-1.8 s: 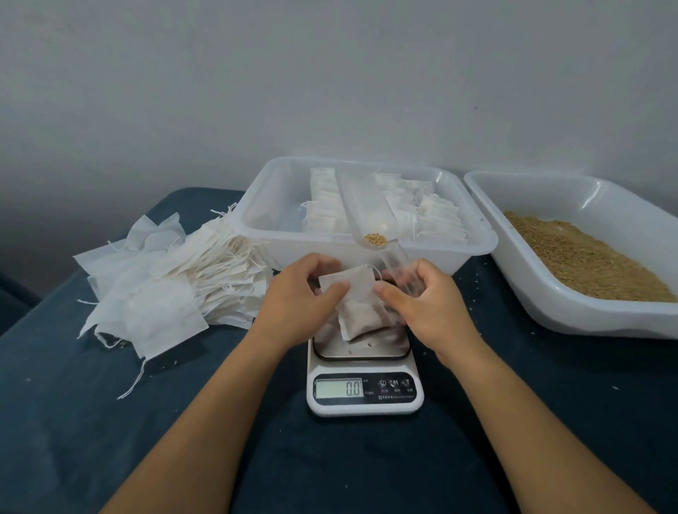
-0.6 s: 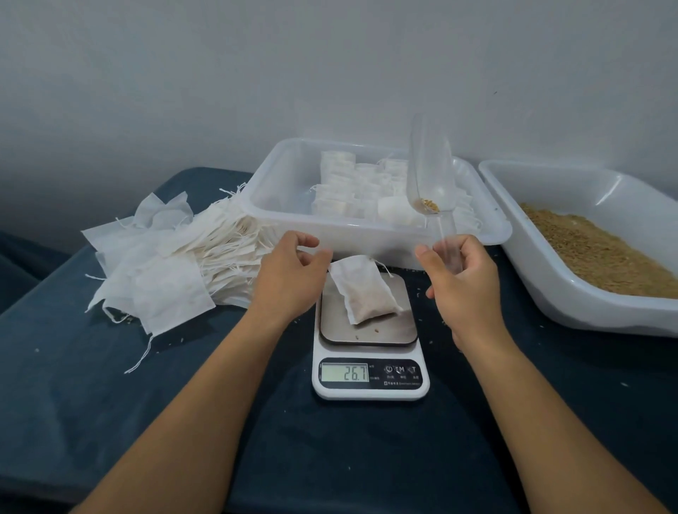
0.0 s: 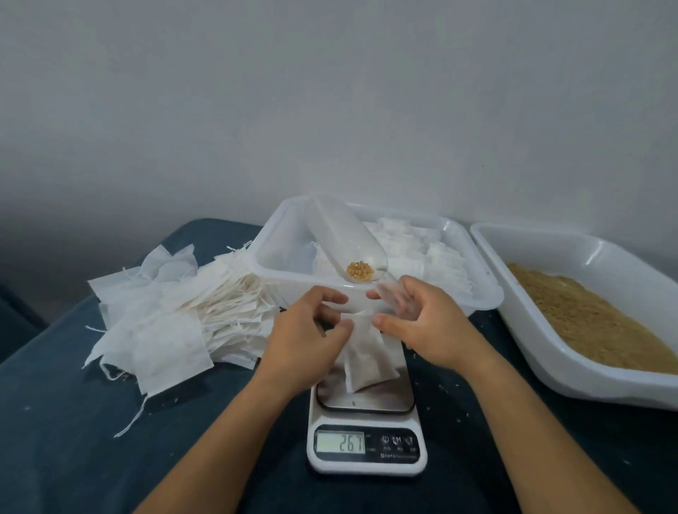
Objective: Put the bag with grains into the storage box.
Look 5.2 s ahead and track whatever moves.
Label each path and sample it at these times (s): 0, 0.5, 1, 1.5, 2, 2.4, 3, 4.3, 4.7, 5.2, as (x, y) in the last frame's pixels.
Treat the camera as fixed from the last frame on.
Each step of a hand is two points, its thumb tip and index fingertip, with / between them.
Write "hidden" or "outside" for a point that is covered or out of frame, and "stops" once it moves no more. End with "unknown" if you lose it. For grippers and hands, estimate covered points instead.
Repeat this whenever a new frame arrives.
clear plastic scoop: (352, 252) (331, 247) (428, 161) (548, 165) (572, 191) (584, 195) (599, 127) (378, 265) (403, 258) (428, 253)
white drawstring bag with grains: (366, 352) (369, 340) (416, 279) (494, 245) (524, 247) (534, 251) (525, 241) (366, 357) stops
left hand: (348, 320)/(346, 303) (363, 313)/(351, 298) (430, 305)/(419, 297) (498, 266)/(491, 260) (530, 264)/(518, 256) (542, 268)/(533, 262) (542, 266)/(538, 260) (347, 337)/(343, 339) (319, 316)/(319, 311) (319, 316)/(320, 310)
right hand: (369, 318)/(394, 312) (360, 308)/(382, 302) (428, 238)/(456, 243) (525, 234)/(555, 240) (553, 251)/(560, 255) (562, 255)/(570, 257) (562, 206)/(587, 216) (388, 332)/(423, 345) (406, 316)/(429, 331) (428, 309)/(443, 314)

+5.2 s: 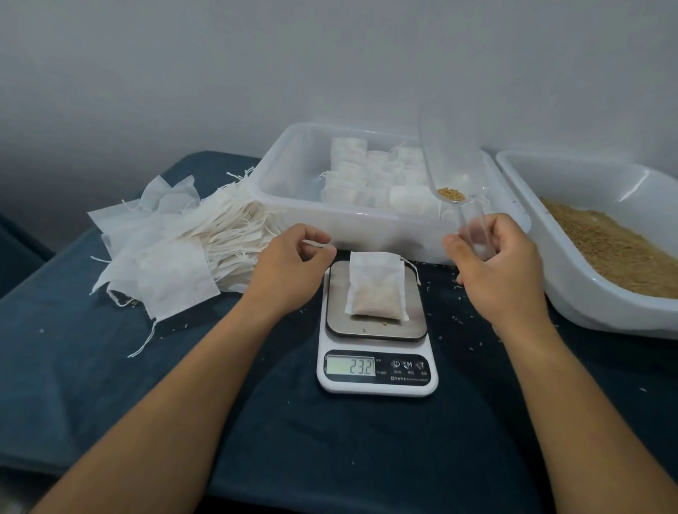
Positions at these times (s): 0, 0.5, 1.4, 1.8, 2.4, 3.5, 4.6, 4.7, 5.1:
clear plastic scoop: (451, 170) (439, 176) (361, 124) (378, 121) (435, 201) (428, 197) (392, 156) (390, 152) (397, 168)
white drawstring bag with grains: (376, 286) (377, 286) (380, 248) (357, 241) (345, 245) (350, 247) (369, 251) (371, 258) (382, 276)
left hand: (328, 245)/(329, 239) (355, 261)/(351, 247) (399, 290)/(397, 255) (370, 266)/(366, 257) (346, 260)/(354, 248) (350, 264)/(354, 259) (385, 274)/(375, 277) (393, 281)/(384, 279) (381, 257)/(384, 254)
right hand: (447, 233)/(464, 240) (437, 236)/(455, 251) (397, 221)/(437, 218) (418, 202)/(428, 196) (521, 210)/(490, 168) (496, 203)/(473, 170) (400, 245)/(429, 244) (398, 245)/(441, 249) (407, 253)/(444, 264)

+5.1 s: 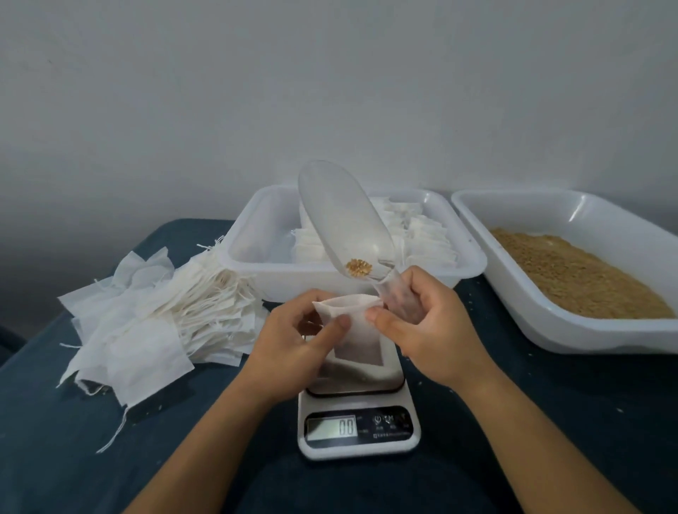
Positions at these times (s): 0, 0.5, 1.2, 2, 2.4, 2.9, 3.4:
clear plastic scoop: (350, 231) (348, 246) (395, 224) (427, 204) (445, 198) (450, 196) (457, 197)
white drawstring bag with grains: (352, 331) (352, 336) (351, 333) (352, 298) (323, 222) (322, 249) (320, 245)
left hand: (347, 314)/(351, 309) (327, 317)/(332, 312) (300, 303)/(303, 292) (347, 286)/(352, 265) (316, 200)/(330, 191) (312, 235)/(318, 236) (312, 234)/(309, 221)
right hand: (369, 308)/(405, 315) (368, 310)/(397, 317) (398, 285)/(417, 291) (421, 270)/(437, 276) (433, 266)/(450, 272) (436, 265)/(455, 272) (454, 258)/(469, 241)

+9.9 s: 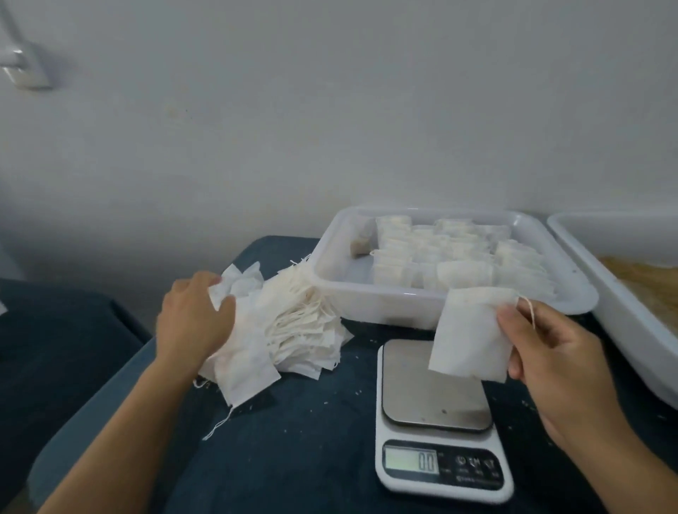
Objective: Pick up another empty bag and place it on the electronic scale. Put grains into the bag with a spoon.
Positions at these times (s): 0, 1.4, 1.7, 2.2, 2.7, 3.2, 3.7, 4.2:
clear plastic scoop: (653, 307) (653, 307) (653, 307) (653, 307) (653, 307) (650, 308) (647, 308) (633, 283)
white drawstring bag: (472, 333) (439, 326) (440, 335) (444, 337) (462, 342) (448, 338) (453, 343) (444, 337)
empty white drawstring bag: (225, 313) (234, 324) stops
left hand: (230, 298)/(218, 282) (445, 330)/(439, 306) (446, 338)/(441, 314) (447, 349)/(448, 316) (479, 388)/(492, 361) (479, 364)/(479, 343) (490, 369)/(471, 332) (467, 358)/(460, 330)
right hand: (510, 307)/(492, 322) (476, 335)/(470, 312) (470, 337)/(467, 324) (474, 344)/(474, 340) (486, 359)/(487, 349) (670, 242)/(671, 233) (670, 333)/outside (662, 288)/outside

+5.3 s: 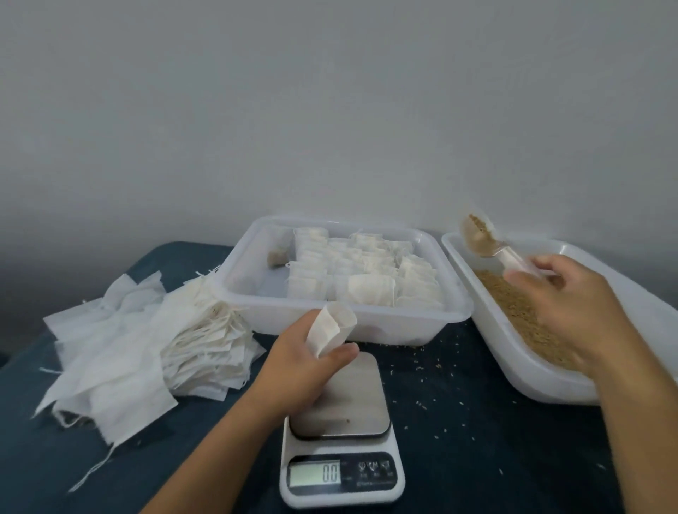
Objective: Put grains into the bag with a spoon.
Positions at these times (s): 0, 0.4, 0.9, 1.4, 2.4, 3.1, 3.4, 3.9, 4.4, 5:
clear plastic scoop: (483, 235) (400, 327) (389, 340) (392, 334) (395, 321) (379, 268) (331, 264) (374, 240) (390, 249) (386, 254)
white drawstring bag: (331, 330) (324, 329) (334, 346) (337, 348) (338, 347) (315, 324) (326, 362) (363, 364) (355, 388) (329, 338)
left hand: (354, 347)/(349, 325) (339, 343)/(332, 326) (350, 357)/(339, 343) (354, 359)/(345, 349) (354, 357)/(345, 350) (342, 332)/(344, 321) (362, 355)/(374, 349) (381, 367)/(405, 362) (383, 421)/(411, 416) (356, 353)/(340, 348)
right hand: (506, 263)/(513, 262) (465, 360)/(449, 324) (445, 367)/(425, 314) (449, 356)/(430, 312) (448, 336)/(425, 299) (404, 338)/(407, 319) (343, 344)/(354, 337) (371, 327)/(390, 328) (376, 362)/(390, 349) (421, 304)/(428, 285)

